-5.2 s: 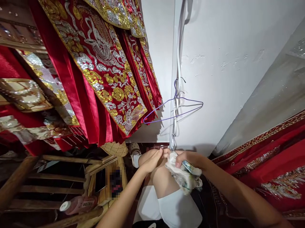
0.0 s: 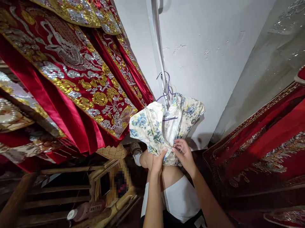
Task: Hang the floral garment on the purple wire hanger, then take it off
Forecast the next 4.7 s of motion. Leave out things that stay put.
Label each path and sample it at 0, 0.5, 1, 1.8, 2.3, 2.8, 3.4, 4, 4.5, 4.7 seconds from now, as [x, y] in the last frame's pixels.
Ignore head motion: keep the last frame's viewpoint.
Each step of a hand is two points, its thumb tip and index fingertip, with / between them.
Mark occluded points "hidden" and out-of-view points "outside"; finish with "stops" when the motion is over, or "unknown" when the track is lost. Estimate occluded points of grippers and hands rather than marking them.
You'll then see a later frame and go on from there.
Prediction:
white floral garment: [167, 127] [167, 127] [172, 122] [169, 126] [177, 128] [169, 123] [182, 158] [187, 157] [168, 140] [167, 138]
right hand: [173, 149]/[174, 143] [175, 147]/[178, 156] [174, 148]/[177, 156] [175, 98]/[176, 105] [173, 106]/[173, 114] [178, 137]/[179, 143] [180, 148]/[179, 153] [183, 145]/[184, 145] [174, 114]/[169, 109] [176, 115]/[172, 114]

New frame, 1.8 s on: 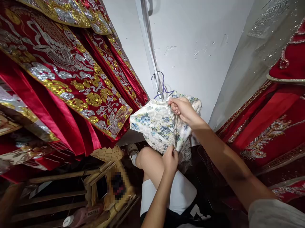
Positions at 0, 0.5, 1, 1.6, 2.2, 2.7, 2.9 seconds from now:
white floral garment: [164, 125] [172, 126] [164, 121] [178, 154] [183, 152] [164, 138] [163, 137]
left hand: [175, 153]/[176, 155] [166, 106]/[168, 105] [128, 125]/[129, 127] [166, 143]/[168, 144] [177, 145]/[175, 148] [143, 146]/[138, 146] [142, 143]/[138, 143]
right hand: [168, 98]/[170, 104] [167, 105]/[168, 113] [173, 134]/[175, 140] [176, 145]/[175, 150] [178, 141]/[179, 141] [169, 113]/[164, 109] [171, 114]/[167, 113]

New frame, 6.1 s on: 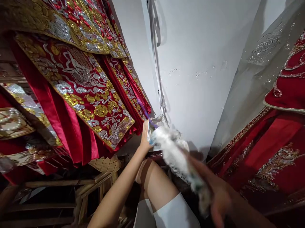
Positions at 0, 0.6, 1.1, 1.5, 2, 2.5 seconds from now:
white floral garment: [174, 152] [164, 146] [160, 144] [160, 143] [168, 135] [167, 140]
right hand: [205, 218]/[168, 153] [184, 161]/[176, 152] [171, 160]/[173, 163] [172, 157]/[175, 165] [169, 160]/[169, 167] [166, 132]/[167, 139]

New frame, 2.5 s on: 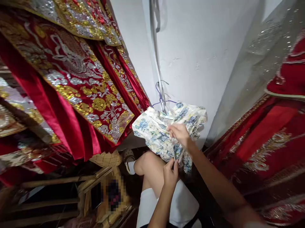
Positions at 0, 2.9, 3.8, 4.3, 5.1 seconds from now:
white floral garment: [169, 132] [166, 142] [163, 132] [175, 130] [172, 128]
purple wire hanger: [165, 106] [165, 106] [165, 106] [165, 106] [161, 100]
left hand: [177, 160]/[177, 168] [140, 147]/[139, 151] [140, 116]/[141, 116] unknown
right hand: [169, 124]/[169, 131] [179, 125]/[172, 122] [189, 113]/[186, 102] [187, 109]/[186, 114] [204, 93]/[195, 91]

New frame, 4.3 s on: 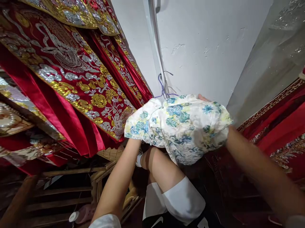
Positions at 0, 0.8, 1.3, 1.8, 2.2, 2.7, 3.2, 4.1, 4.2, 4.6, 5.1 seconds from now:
white floral garment: [179, 127] [175, 124] [155, 168] [175, 129] [173, 129] [167, 129] [168, 125] [176, 126] [176, 129] [175, 127] [164, 124]
purple wire hanger: [165, 97] [163, 95] [134, 147] [174, 99] [168, 104] stops
right hand: [192, 104]/[191, 109] [212, 85]/[201, 83] [168, 145]/[157, 125] [187, 115]/[189, 95] [176, 140]/[178, 121] [175, 150]/[179, 153] [181, 148]/[182, 157] [173, 113]/[172, 120] [171, 113]/[171, 121] [170, 113]/[171, 122] [175, 142]/[176, 150]

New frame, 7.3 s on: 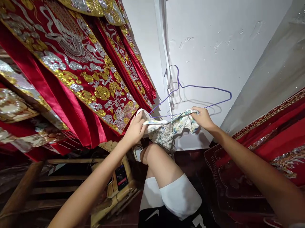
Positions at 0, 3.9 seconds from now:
right hand: [191, 114]/[190, 116] [180, 148]/[181, 152]

